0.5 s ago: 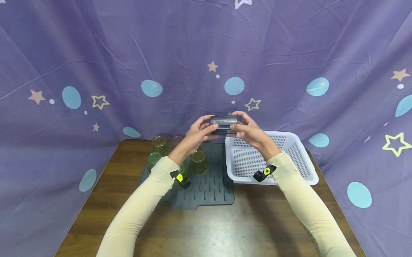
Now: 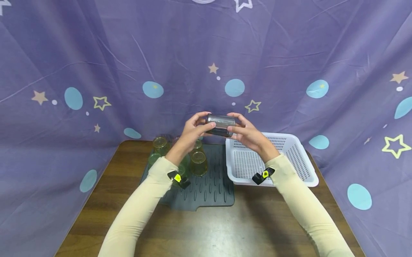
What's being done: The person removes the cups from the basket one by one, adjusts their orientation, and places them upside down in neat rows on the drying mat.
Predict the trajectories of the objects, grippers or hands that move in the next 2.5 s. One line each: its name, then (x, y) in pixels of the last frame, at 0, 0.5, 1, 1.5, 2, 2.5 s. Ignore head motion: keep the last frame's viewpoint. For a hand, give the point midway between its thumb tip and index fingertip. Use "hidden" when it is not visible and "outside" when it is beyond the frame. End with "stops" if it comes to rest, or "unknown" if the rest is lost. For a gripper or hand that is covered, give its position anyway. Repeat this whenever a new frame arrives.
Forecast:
smoky gray transparent cup: (221, 126) (212, 130) (209, 154) (208, 168) (205, 175) (200, 178)
left hand: (208, 119) (205, 126) (207, 151) (207, 168) (203, 177) (198, 180)
right hand: (223, 121) (230, 129) (232, 163) (224, 175) stops

